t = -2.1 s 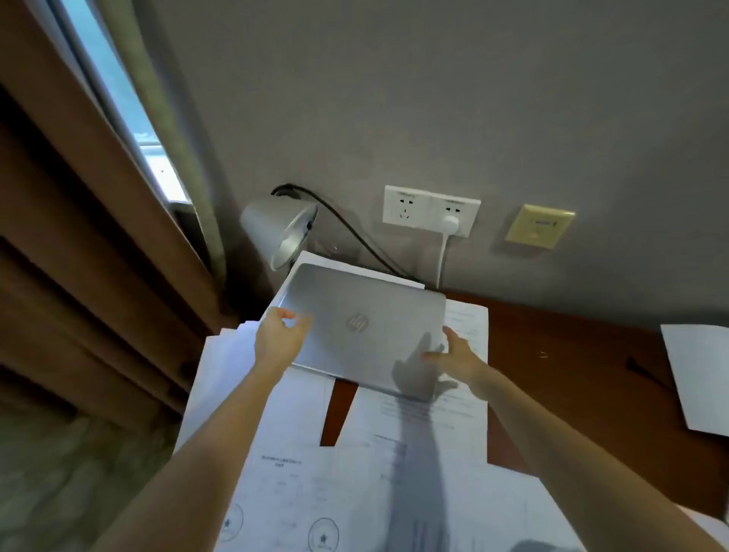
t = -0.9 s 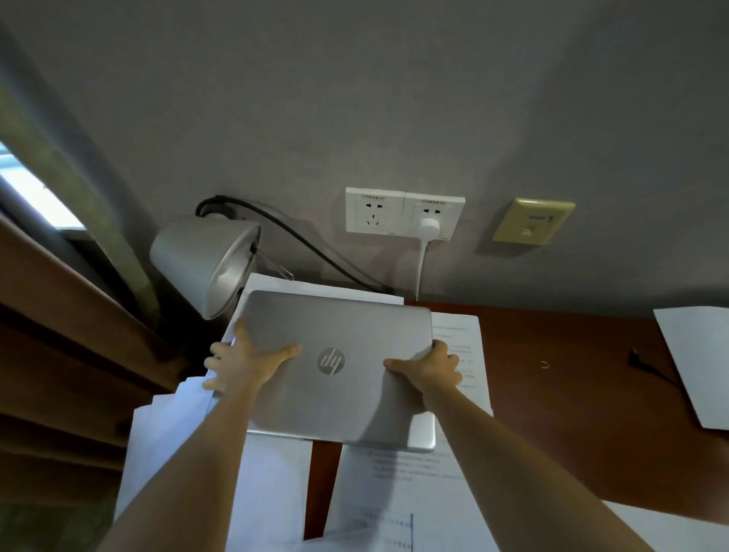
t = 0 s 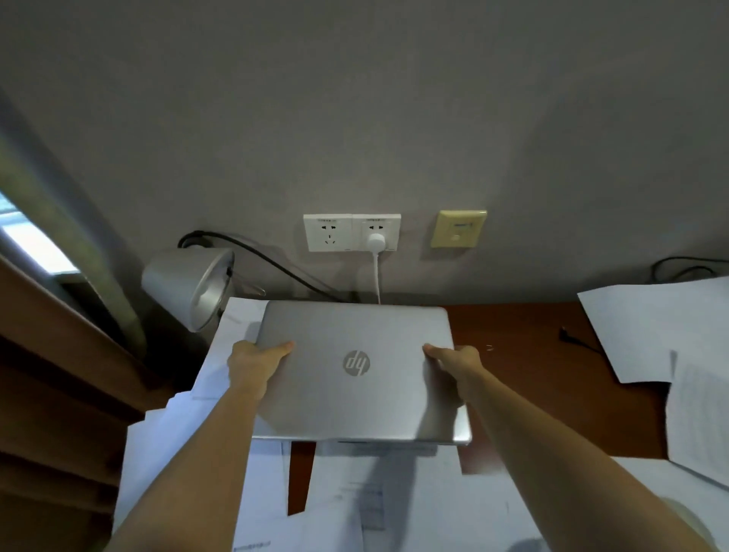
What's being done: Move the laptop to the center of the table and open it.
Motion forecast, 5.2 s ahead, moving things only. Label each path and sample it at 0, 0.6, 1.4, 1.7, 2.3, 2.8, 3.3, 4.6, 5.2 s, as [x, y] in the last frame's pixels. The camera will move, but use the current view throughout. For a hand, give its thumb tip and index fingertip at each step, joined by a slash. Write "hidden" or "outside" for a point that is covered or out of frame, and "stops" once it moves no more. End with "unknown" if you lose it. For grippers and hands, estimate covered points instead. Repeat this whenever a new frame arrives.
silver HP laptop: [357, 368] [475, 377] [518, 374] [523, 375] [514, 375] [518, 379] [518, 380] [520, 379] [532, 376]
left hand: [295, 340]/[263, 352] [408, 364]/[386, 364] [457, 367]/[438, 362] [464, 367]/[442, 359] [458, 373]/[432, 361] [453, 371]/[437, 362] [452, 382]/[430, 361] [464, 397]/[435, 384] [417, 372]/[443, 379]
right hand: [421, 343]/[442, 355] [527, 361]/[550, 363] [562, 353]/[579, 356] [562, 358]/[583, 359] [556, 360]/[578, 354] [562, 369]/[577, 359] [561, 369]/[580, 359] [534, 436]/[507, 375] [531, 445]/[499, 415]

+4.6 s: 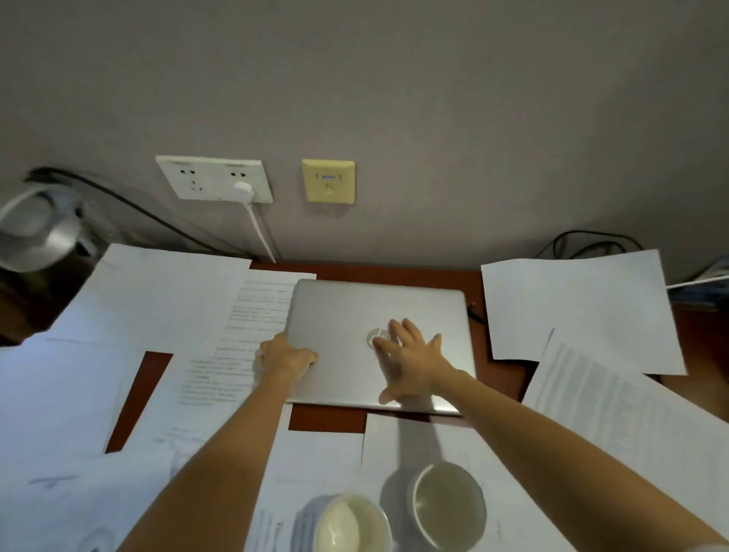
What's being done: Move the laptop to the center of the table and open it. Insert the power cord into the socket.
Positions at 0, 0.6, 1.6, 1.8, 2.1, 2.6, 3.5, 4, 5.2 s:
silver HP laptop: [379, 343] [376, 340] [382, 293] [382, 291] [383, 291] [383, 292] [381, 292] [382, 292] [389, 290]
black power cord with adapter: [592, 244] [592, 244] [592, 244] [592, 244] [592, 244] [592, 244] [592, 244] [592, 244] [487, 315]
left hand: [317, 357]/[297, 343] [262, 328]/[288, 337] [277, 333]/[292, 338] [288, 338]/[272, 332] [280, 337]/[279, 339] [290, 333]/[300, 345] [302, 292]/[310, 297] [277, 294]/[296, 299] [464, 356]/[451, 304]
right hand: [377, 399]/[373, 339] [357, 407]/[336, 376] [389, 172]/[384, 174] [393, 166]/[385, 169] [394, 168]/[386, 170] [388, 170]/[388, 173] [453, 325]/[456, 312] [464, 322]/[465, 308] [484, 303]/[480, 310]

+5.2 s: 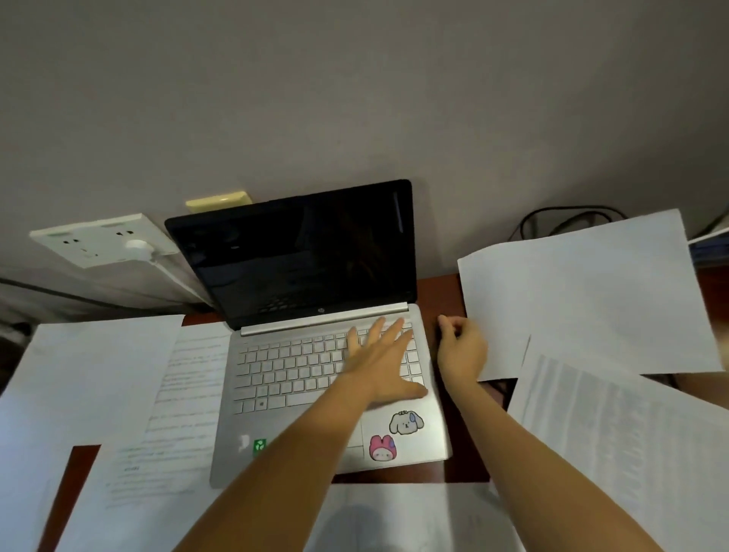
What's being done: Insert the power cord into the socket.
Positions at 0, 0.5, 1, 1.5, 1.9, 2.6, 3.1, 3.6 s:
black power cord with adapter: [453, 330] [443, 319] [439, 322] [435, 319] [431, 323] [450, 354] [583, 305] [583, 305]
blank white paper sheet: [587, 296] [587, 296] [587, 296] [587, 296] [587, 296] [587, 296] [587, 296] [562, 299]
paper sheet printed with a table: [632, 450] [632, 450] [632, 450] [632, 450] [632, 450] [632, 450] [632, 450] [596, 455]
left hand: [426, 389]/[409, 325] [432, 393]/[412, 316] [431, 394]/[412, 317] [431, 394]/[412, 317] [430, 395]/[411, 317] [413, 376]/[414, 322] [444, 390]/[443, 355] [525, 400]/[502, 382]
right hand: [446, 317]/[445, 325] [437, 312]/[432, 315] [436, 312]/[431, 318] [439, 302]/[432, 323] [434, 318]/[428, 318] [421, 375]/[420, 353] [485, 388]/[467, 381] [663, 307]/[702, 268]

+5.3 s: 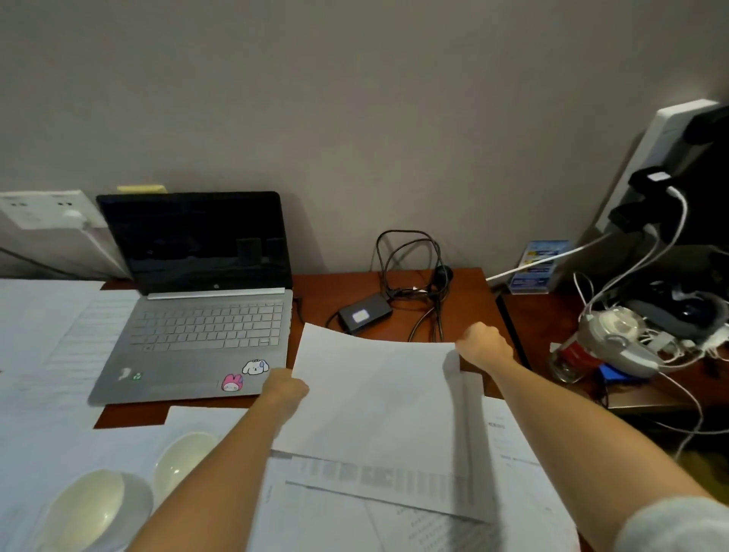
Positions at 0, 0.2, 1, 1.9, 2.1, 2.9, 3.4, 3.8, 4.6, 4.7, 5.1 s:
black power cord with adapter: [399, 296] [399, 296] [399, 295] [398, 303] [399, 302] [463, 249] [503, 218] [512, 219] [507, 197] [504, 194] [499, 189]
blank white paper sheet: [378, 401] [385, 428] [406, 410] stops
paper sheet printed with a table: [387, 478] [376, 504] [399, 500] hidden hidden hidden hidden hidden hidden hidden hidden
left hand: [305, 395]/[304, 392] [300, 403]/[291, 399] [311, 375]/[307, 369] [415, 318]/[416, 321] [416, 321]/[415, 322] [453, 204]/[470, 209] [491, 211]/[494, 213] [496, 237]/[502, 233] [510, 187]/[498, 189] [508, 183]/[496, 188] [504, 184]/[495, 190]
right hand: [459, 342]/[466, 343] [451, 325]/[456, 323] [419, 304]/[421, 314] [429, 282]/[447, 288] [426, 280]/[430, 285] [457, 79]/[452, 98] [648, 166]/[616, 181] [669, 192]/[644, 210] [655, 162]/[639, 176] [653, 161]/[639, 176] [650, 154]/[636, 170]

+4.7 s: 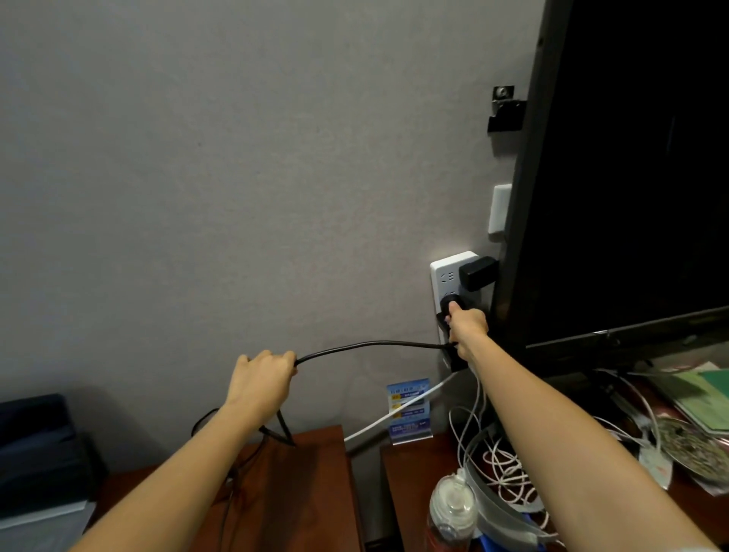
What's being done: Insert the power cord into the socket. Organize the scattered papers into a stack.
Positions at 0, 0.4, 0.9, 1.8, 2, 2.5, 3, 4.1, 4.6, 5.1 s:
black power cord with adapter: [330, 349] [327, 344] [326, 355] [329, 409] [339, 428] [270, 505] [195, 506] stops
left hand: [292, 356]/[286, 360] [291, 356]/[290, 360] [305, 366]/[302, 368] [325, 416]/[316, 420] [334, 439]/[329, 436] outside outside outside outside outside
right hand: [450, 304]/[452, 316] [448, 298]/[448, 310] [449, 296]/[447, 306] [453, 296]/[460, 312] [446, 318]/[442, 322] [348, 438]/[346, 445] [279, 542]/[319, 488] outside outside outside

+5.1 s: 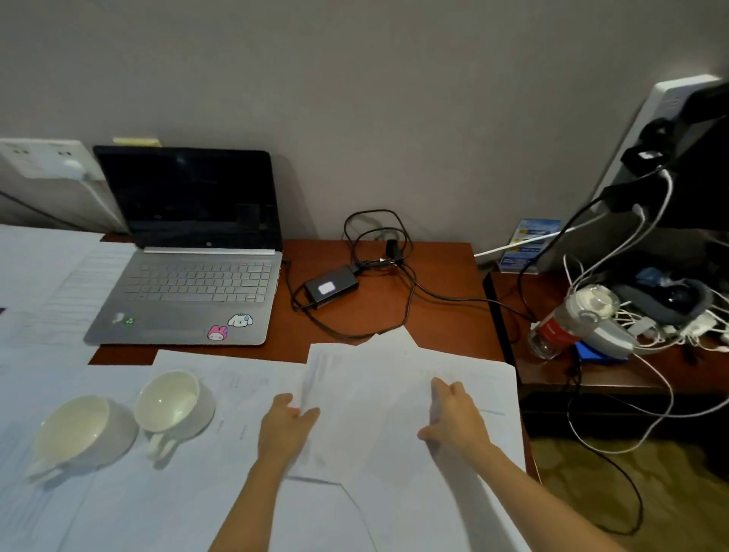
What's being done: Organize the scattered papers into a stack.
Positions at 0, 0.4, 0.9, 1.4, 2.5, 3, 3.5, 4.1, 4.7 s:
blank white paper sheet: [387, 427] [388, 412] [385, 413] [358, 401] [406, 439] [422, 373] [396, 347] [321, 356] [301, 476]
white paper sheet with small text: [490, 421] [490, 421] [490, 421] [481, 439] [465, 449] hidden hidden hidden hidden
left hand: [318, 408]/[299, 402] [297, 424]/[309, 420] [339, 438]/[327, 424] [317, 348]/[322, 329] [374, 390]/[361, 378] [390, 354]/[383, 339] [351, 354]/[339, 327] [307, 363]/[301, 357] [277, 491]/[274, 473]
right hand: [414, 430]/[434, 386] [420, 398]/[436, 396] [407, 376]/[401, 373] [455, 352]/[475, 350] [450, 390]/[470, 387] [473, 367]/[472, 348] [429, 361]/[437, 323] [381, 338]/[377, 330] [299, 409]/[295, 384]

